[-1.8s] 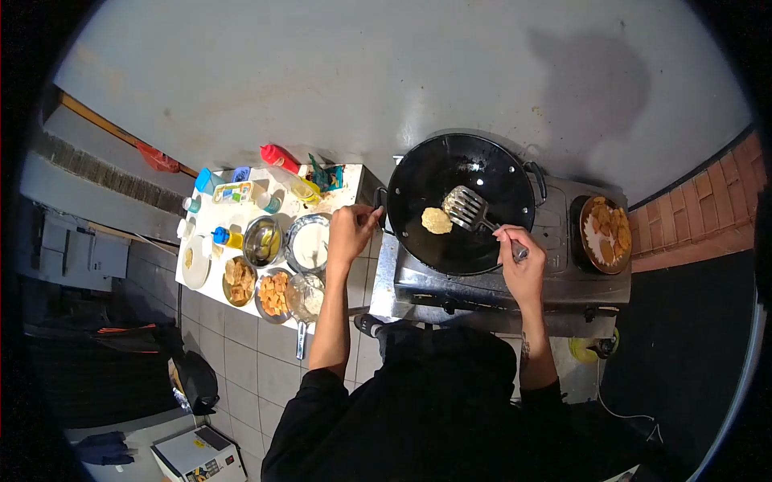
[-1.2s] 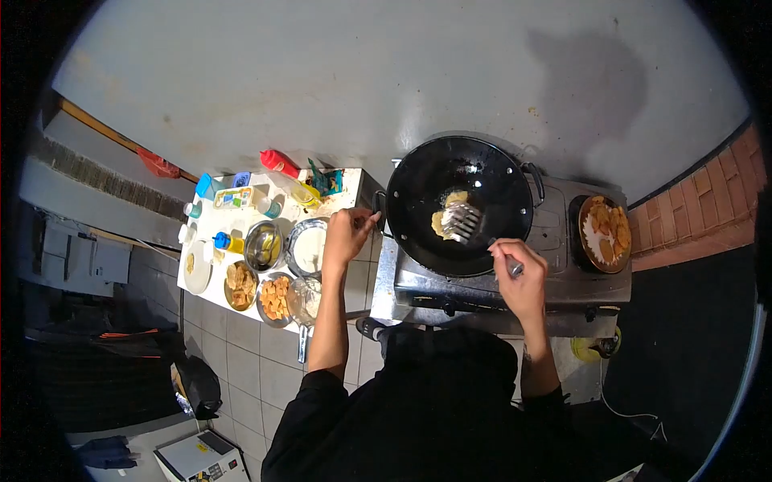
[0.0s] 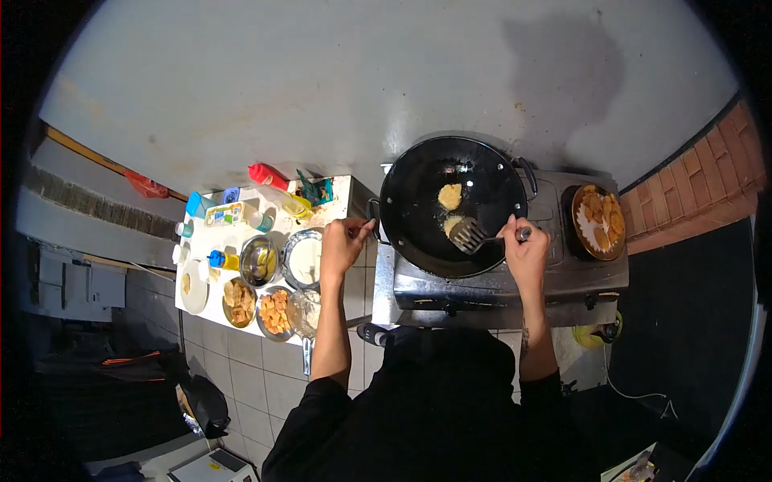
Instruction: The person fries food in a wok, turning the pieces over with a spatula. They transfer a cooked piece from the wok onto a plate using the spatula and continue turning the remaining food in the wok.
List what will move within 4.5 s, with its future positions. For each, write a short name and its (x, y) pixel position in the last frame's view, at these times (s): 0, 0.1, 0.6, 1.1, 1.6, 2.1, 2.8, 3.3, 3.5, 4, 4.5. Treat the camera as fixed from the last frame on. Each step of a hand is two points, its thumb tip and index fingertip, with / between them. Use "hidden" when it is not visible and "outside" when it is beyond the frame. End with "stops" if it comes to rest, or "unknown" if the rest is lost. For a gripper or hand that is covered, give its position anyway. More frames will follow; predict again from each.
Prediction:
slotted metal spatula: (476, 237) (474, 236) (464, 230) (458, 238) (481, 220) (464, 204) (460, 205) (445, 221) (446, 222) (446, 208) (455, 193)
yellow battered fritter: (455, 225) (452, 223) (443, 222) (438, 223) (445, 225) stops
yellow battered fritter: (450, 195) (450, 195) (450, 195) (450, 195) (450, 195) (434, 202) (420, 212) stops
left hand: (373, 224)/(364, 225) (372, 222)/(363, 224) (371, 219)/(363, 220) (373, 219)/(363, 223) (366, 214)/(360, 218) (366, 218)/(358, 221) (344, 207)/(341, 208) (354, 213)/(350, 215) (357, 215)/(353, 217) (365, 219)/(359, 221) (370, 225)/(362, 228)
right hand: (508, 218)/(510, 236) (501, 223)/(503, 239) (500, 224)/(495, 237) (499, 235)/(488, 246) (514, 219)/(509, 229) (484, 200)/(487, 209) (488, 197)/(485, 209) (485, 207)/(479, 222) (487, 209)/(479, 224) (482, 212)/(478, 217) (475, 201)/(476, 198)

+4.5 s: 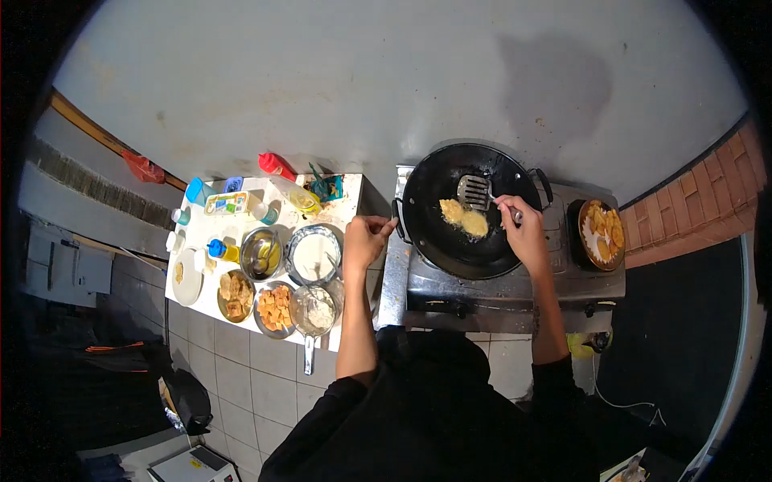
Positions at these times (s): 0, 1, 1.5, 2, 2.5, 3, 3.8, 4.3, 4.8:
slotted metal spatula: (484, 196) (492, 224) (485, 226) (470, 230) (494, 233) (490, 236) (487, 242) (494, 226) (495, 219)
yellow battered fritter: (474, 223) (467, 200) (465, 212) (464, 213) (471, 209) stops
yellow battered fritter: (451, 211) (451, 224) (434, 227) (434, 227) (434, 227) (470, 223) (467, 237) (462, 233) (462, 233)
left hand: (395, 221)/(386, 224) (388, 216)/(380, 216) (384, 213)/(376, 215) (379, 212)/(372, 215) (380, 214)/(374, 215) (388, 217)/(383, 223) (388, 222)/(380, 225) (391, 214)/(386, 215) (390, 217)/(384, 218)
right hand: (503, 205)/(502, 203) (507, 232)/(508, 233) (522, 237)/(515, 241) (513, 250)/(506, 251) (531, 234)/(523, 239) (526, 219)/(520, 234) (524, 224)/(521, 239) (535, 224)/(529, 233) (526, 216)/(520, 223)

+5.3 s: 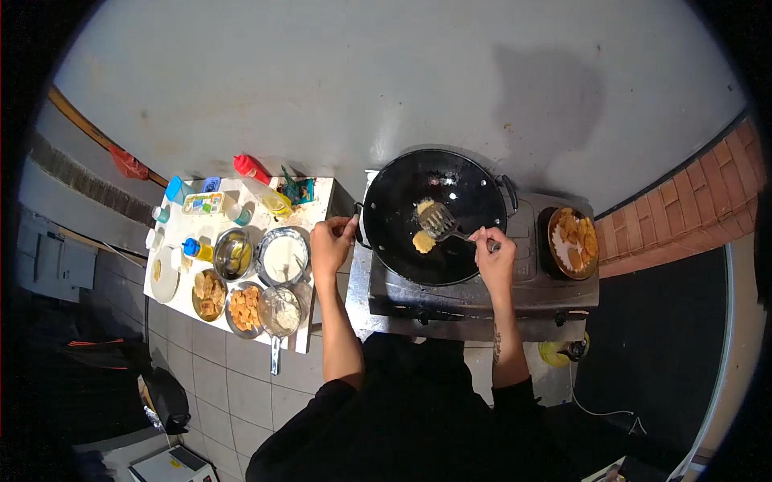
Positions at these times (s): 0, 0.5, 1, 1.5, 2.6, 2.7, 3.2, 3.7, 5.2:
slotted metal spatula: (449, 228) (452, 229) (451, 229) (454, 228) (443, 222) (442, 221) (441, 222) (460, 211) (460, 235)
yellow battered fritter: (428, 212) (428, 212) (428, 212) (432, 221) (428, 213) (428, 213) (427, 214) (443, 204) (439, 229)
yellow battered fritter: (423, 241) (423, 241) (423, 241) (423, 241) (423, 241) (423, 241) (423, 241) (423, 241) (416, 226)
right hand: (483, 227)/(477, 239) (479, 226)/(481, 243) (482, 218)/(481, 236) (498, 198)/(500, 227) (489, 214)/(488, 232) (487, 214)/(487, 232) (487, 209)/(487, 228) (502, 200)/(504, 219) (494, 221)/(494, 240)

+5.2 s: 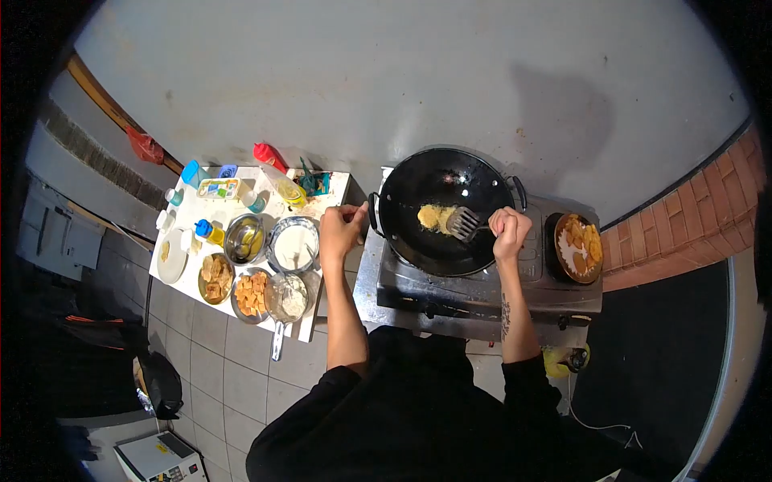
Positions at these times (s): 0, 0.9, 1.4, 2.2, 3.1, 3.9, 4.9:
slotted metal spatula: (472, 225) (478, 218) (491, 221) (468, 248) (470, 248) (488, 228) (472, 215)
yellow battered fritter: (451, 221) (454, 216) (468, 219) (457, 234) (460, 249) (474, 228) (449, 209)
left hand: (365, 205)/(359, 213) (363, 199)/(357, 203) (368, 197)/(362, 197) (364, 193)/(357, 194) (371, 202)/(365, 205) (364, 202)/(357, 205) (364, 202)/(358, 205)
right hand: (504, 213)/(503, 232) (513, 199)/(513, 219) (525, 211)/(524, 230) (459, 326)/(467, 319) (489, 292)/(513, 285) (506, 251)/(521, 255) (508, 198)/(510, 217)

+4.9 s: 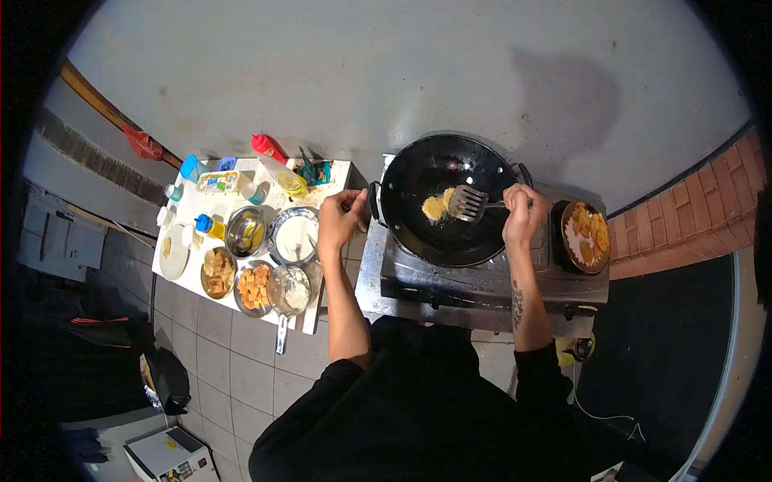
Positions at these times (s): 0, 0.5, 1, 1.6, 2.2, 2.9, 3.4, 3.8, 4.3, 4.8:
slotted metal spatula: (478, 205) (475, 202) (486, 216) (472, 210) (470, 210) (470, 209) (481, 206) (500, 213) (509, 216) (515, 220)
yellow battered fritter: (454, 199) (454, 199) (464, 214) (458, 211) (456, 208) (458, 209) (467, 205) (479, 211) (486, 210) (474, 218)
right hand: (515, 187)/(517, 206) (508, 180)/(509, 198) (514, 179)/(514, 208) (506, 182)/(501, 209) (516, 186)/(510, 214) (508, 178)/(503, 206) (523, 173)/(516, 202) (564, 183)/(556, 212) (578, 199)/(571, 225) (570, 194)/(565, 221)

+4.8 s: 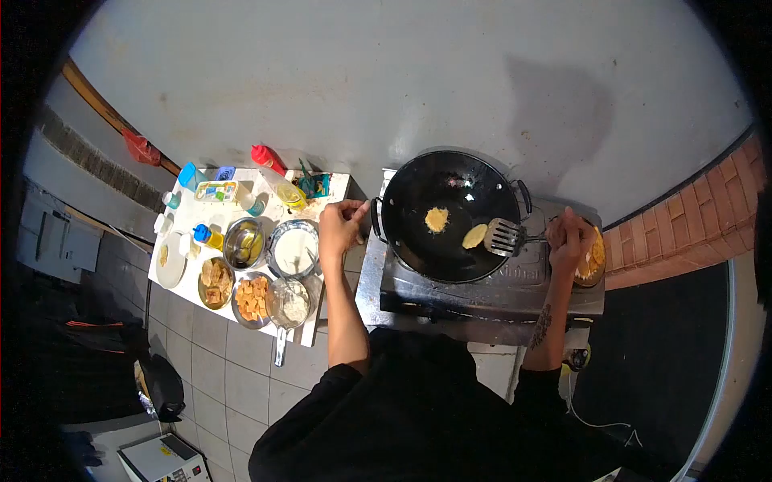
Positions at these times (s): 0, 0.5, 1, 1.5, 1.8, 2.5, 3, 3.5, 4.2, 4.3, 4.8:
slotted metal spatula: (515, 239) (485, 233) (473, 208) (457, 216) (455, 221) (450, 216) (455, 229) (451, 222) (450, 231) stops
yellow battered fritter: (475, 236) (452, 230) (452, 230) (445, 232) (447, 226) (456, 227) (457, 219) stops
yellow battered fritter: (437, 219) (437, 219) (437, 219) (422, 226) (418, 232) (428, 227) (434, 223) (436, 223) (435, 228) (434, 228) (436, 218)
left hand: (368, 204)/(360, 208) (368, 203)/(360, 203) (364, 205)/(355, 208) (356, 205)/(349, 208) (359, 205)/(352, 207) (354, 205)/(346, 206) (368, 213)/(361, 213) (376, 214)/(368, 217) stops
right hand: (569, 214)/(563, 240) (528, 198)/(521, 227) (493, 172)/(494, 193) (487, 173)/(488, 202) (496, 179)/(494, 210) (499, 177)/(495, 209) (510, 204)/(504, 229) (486, 220)/(491, 246) (492, 225)/(492, 253) (491, 228)/(490, 255) (522, 219)/(513, 247)

